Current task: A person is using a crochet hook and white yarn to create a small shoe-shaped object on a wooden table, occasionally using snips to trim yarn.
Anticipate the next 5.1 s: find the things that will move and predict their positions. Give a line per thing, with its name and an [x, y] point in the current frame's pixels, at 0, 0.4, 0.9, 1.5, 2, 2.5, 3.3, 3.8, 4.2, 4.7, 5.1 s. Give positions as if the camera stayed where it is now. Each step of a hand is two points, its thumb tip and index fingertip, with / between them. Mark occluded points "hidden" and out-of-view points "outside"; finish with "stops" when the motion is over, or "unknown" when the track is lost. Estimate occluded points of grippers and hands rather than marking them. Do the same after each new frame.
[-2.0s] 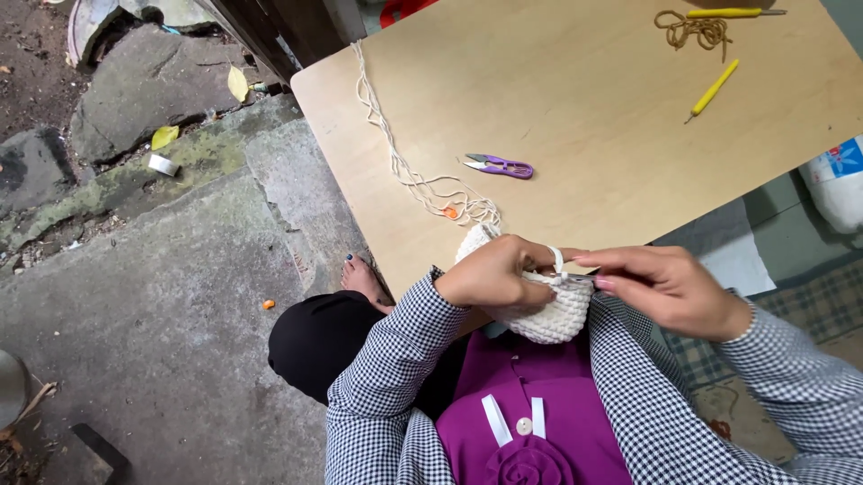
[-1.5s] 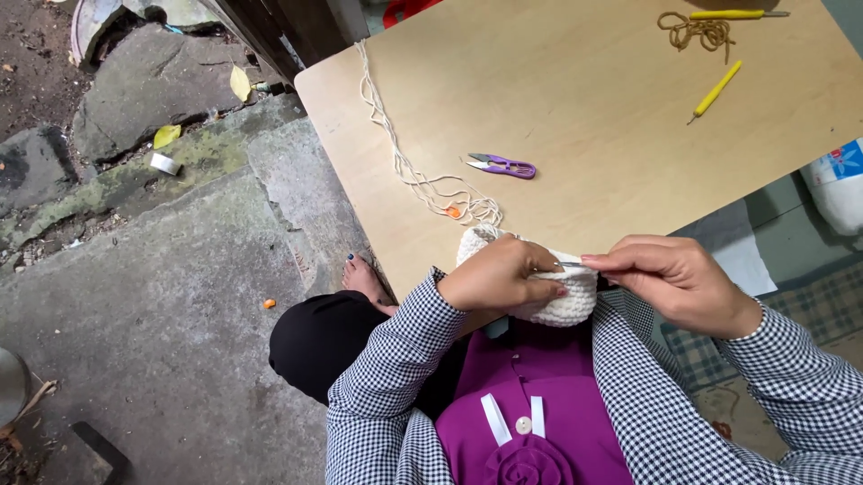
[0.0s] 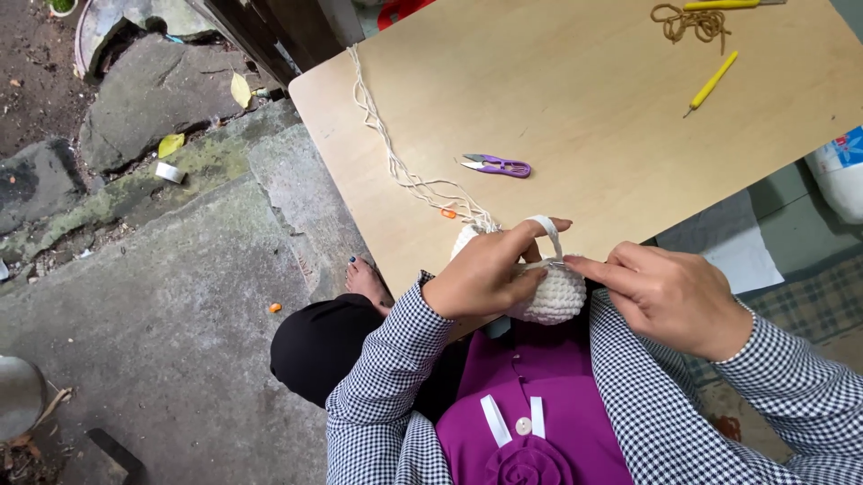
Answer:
white crocheted shoe piece: [550, 294] [558, 278] [554, 237] [564, 290] [554, 240] [554, 313] [556, 316] [557, 293] [565, 296] [561, 299] [556, 296]
pink-handled metal crochet hook: [566, 263] [569, 253] [590, 255] [600, 272] [575, 259] [592, 273] [588, 279] [586, 253] [572, 255] [583, 259] [576, 265]
white yarn strands: [411, 179] [412, 178] [408, 176] [413, 175] [408, 167] [430, 162] stops
left hand: [539, 274]/[563, 226] [550, 267]/[559, 235] [553, 263]/[551, 187] [541, 271]/[576, 215] [575, 277]/[566, 262] [537, 305]/[594, 224] [541, 305]/[556, 289] [562, 274]/[562, 255] [564, 272]/[563, 267] [569, 285]/[578, 227] [546, 277]/[570, 215]
right hand: [618, 279]/[568, 261] [585, 271]/[557, 259] [589, 263]/[590, 244] [617, 290]/[596, 269] [596, 272]/[577, 257] [619, 279]/[604, 267] [596, 286]/[569, 260] [608, 266]/[582, 249] [602, 266]/[571, 250] [597, 265]/[573, 251] [626, 271]/[581, 259]

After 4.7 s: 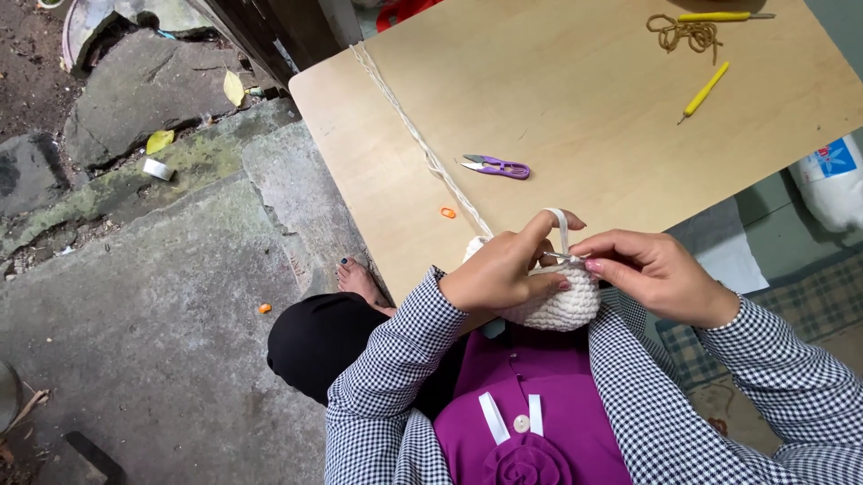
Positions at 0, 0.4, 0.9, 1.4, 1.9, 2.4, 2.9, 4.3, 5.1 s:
white crocheted shoe piece: [558, 299] [554, 296] [552, 302] [558, 303] [549, 309] [573, 277] [568, 235] [581, 297] [564, 312]
pink-handled metal crochet hook: [580, 260] [573, 266] [566, 263] [569, 260] [567, 270] [578, 254] [596, 250] [609, 263] [599, 275]
left hand: [566, 286]/[576, 229] [544, 277]/[569, 216] [543, 276]/[574, 223] [549, 279]/[579, 237] [538, 278]/[566, 231] [566, 266]/[582, 227] [566, 263]/[577, 199] [578, 275]/[579, 259] [572, 289]/[598, 244]
right hand: [593, 266]/[571, 252] [622, 273]/[578, 260] [618, 279]/[571, 261] [618, 281]/[572, 255] [622, 290]/[575, 269] [605, 279]/[577, 253] [596, 257]/[603, 240] [610, 268]/[615, 251] [626, 281]/[618, 270]

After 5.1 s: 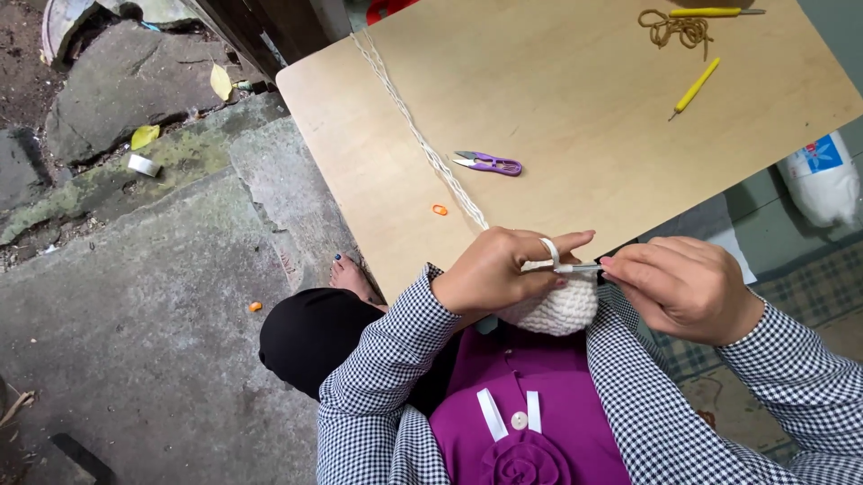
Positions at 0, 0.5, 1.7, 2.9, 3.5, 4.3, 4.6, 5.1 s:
white crocheted shoe piece: [556, 304] [545, 316] [542, 323] [538, 326] [547, 321] [539, 328] [539, 331] [544, 326]
pink-handled metal crochet hook: [591, 268] [591, 271] [595, 285] [595, 280] [590, 276] [599, 281] stops
left hand: [564, 282]/[590, 236] [537, 296]/[527, 272] [535, 303]/[537, 286] [537, 303]/[603, 238] [543, 295]/[532, 273] [534, 306]/[602, 252] [539, 304]/[602, 255] [546, 303]/[601, 235]
right hand: [617, 273]/[609, 262] [612, 267]/[598, 269] [612, 286]/[617, 284] [616, 284]/[607, 276] [602, 288]/[599, 273] [608, 284]/[616, 280] [618, 300]/[609, 285] [613, 295]/[602, 289]

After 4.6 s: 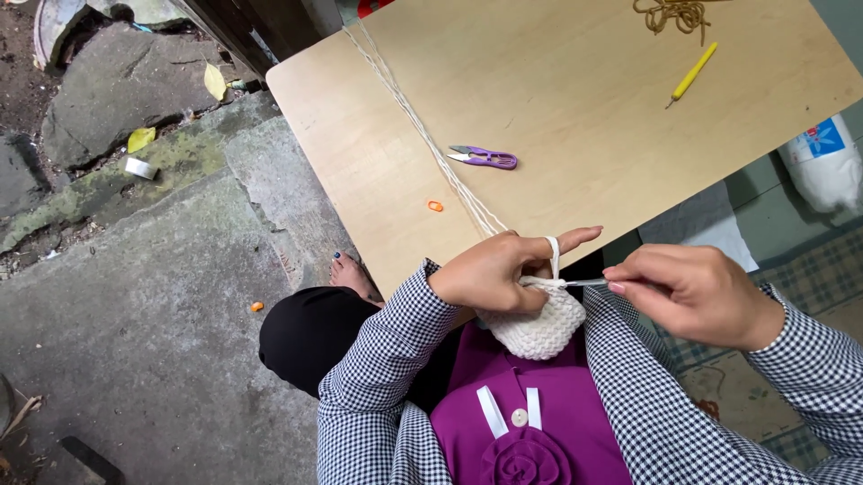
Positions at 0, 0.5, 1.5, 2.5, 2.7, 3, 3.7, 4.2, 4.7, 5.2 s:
white crocheted shoe piece: [537, 325] [542, 320] [542, 323] [532, 331] [540, 330] [551, 313] [535, 261] [525, 221] [530, 208] [539, 232]
pink-handled metal crochet hook: [600, 282] [599, 279] [589, 268] [595, 284] [592, 285] [565, 260] [541, 231] [552, 220] [548, 210] [555, 211]
white yarn strands: [438, 155] [438, 156] [438, 156] [438, 156] [437, 154] [433, 153] [390, 157] [390, 127] [375, 153] [383, 146]
left hand: [536, 297]/[599, 246] [543, 296]/[598, 227] [540, 296]/[522, 267] [534, 308]/[598, 254] [545, 308]/[594, 265] [557, 290]/[549, 270] [517, 215]/[524, 193] [441, 177]/[439, 199] [493, 224]/[500, 201] [501, 220]/[506, 226]
right hand: [616, 292]/[607, 277] [611, 287]/[600, 281] [606, 276]/[598, 261] [613, 292]/[598, 277] [609, 292]/[594, 280] [580, 272]/[555, 250] [564, 237]/[543, 226] [581, 226]/[560, 214] [574, 218]/[554, 206] [577, 223]/[560, 206]

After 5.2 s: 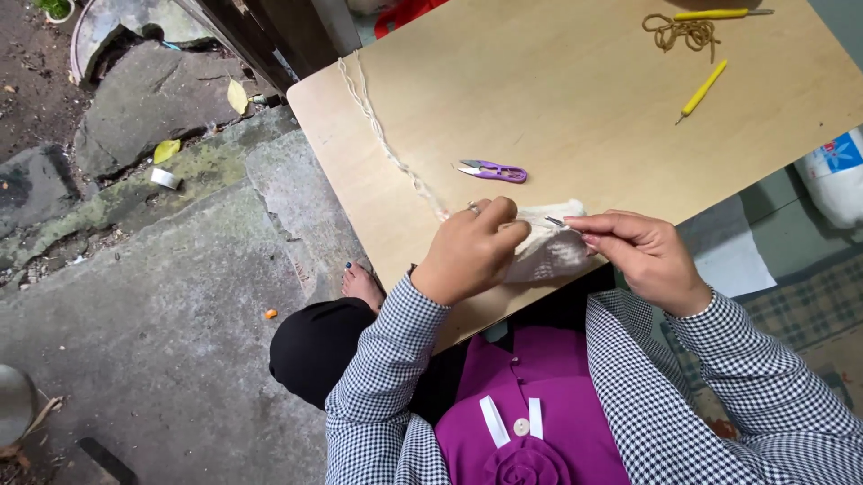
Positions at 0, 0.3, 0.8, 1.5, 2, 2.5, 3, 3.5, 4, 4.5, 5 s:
white crocheted shoe piece: [547, 245] [551, 240] [548, 269] [543, 280] [538, 288] [540, 306] [563, 282] [549, 282] [559, 273] [545, 255] [558, 286]
pink-handled metal crochet hook: [564, 225] [567, 227] [546, 237] [565, 239] [558, 250] [551, 266] [571, 247] [571, 255] [583, 272] [569, 253] [580, 254]
white yarn strands: [396, 160] [401, 162] [412, 164] [414, 161] [410, 159] [414, 166] [417, 155] [416, 157] [418, 155] [429, 149] [429, 159]
left hand: [510, 233]/[515, 239] [541, 276]/[545, 228] [540, 258]/[542, 254] [532, 264]/[541, 234] [526, 270]/[545, 227] [536, 275]/[557, 242] [558, 264]/[559, 244] [543, 269]/[544, 252] [539, 272]/[543, 265] [569, 263]/[565, 235] [557, 276]/[551, 260]
right hand: [586, 237]/[568, 220] [586, 239]/[572, 220] [573, 244]/[550, 235] [574, 240]/[555, 215] [571, 258]/[548, 243] [604, 275]/[555, 265] [579, 255]/[580, 239] [581, 264]/[573, 257] [596, 279]/[576, 250] [581, 262]/[571, 240] [587, 260]/[583, 252]

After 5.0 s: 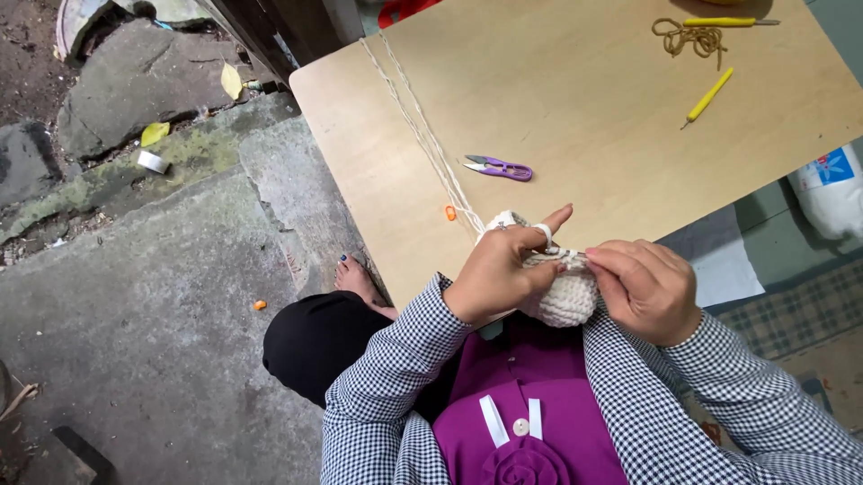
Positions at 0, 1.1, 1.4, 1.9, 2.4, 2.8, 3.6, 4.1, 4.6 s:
white crocheted shoe piece: [560, 286] [560, 274] [556, 262] [555, 275] [539, 225] [559, 239] [551, 251] [554, 250] [565, 300]
pink-handled metal crochet hook: [583, 255] [583, 258] [574, 250] [596, 259] [571, 238] [585, 249] [584, 258] [576, 252] [584, 257]
left hand: [559, 275]/[553, 260] [564, 287]/[553, 280] [544, 263]/[560, 248] [535, 261]/[567, 237] [559, 253]/[560, 229] [550, 263]/[551, 240] [579, 268]/[585, 230] [565, 254]/[572, 236] [559, 278]/[554, 263]
right hand: [590, 261]/[586, 252] [593, 269]/[569, 244] [602, 262]/[576, 250] [621, 271]/[572, 255] [580, 245]/[577, 235] [597, 262]/[573, 245] [594, 266]/[593, 252] [587, 258]/[598, 225] [595, 264]/[590, 257]

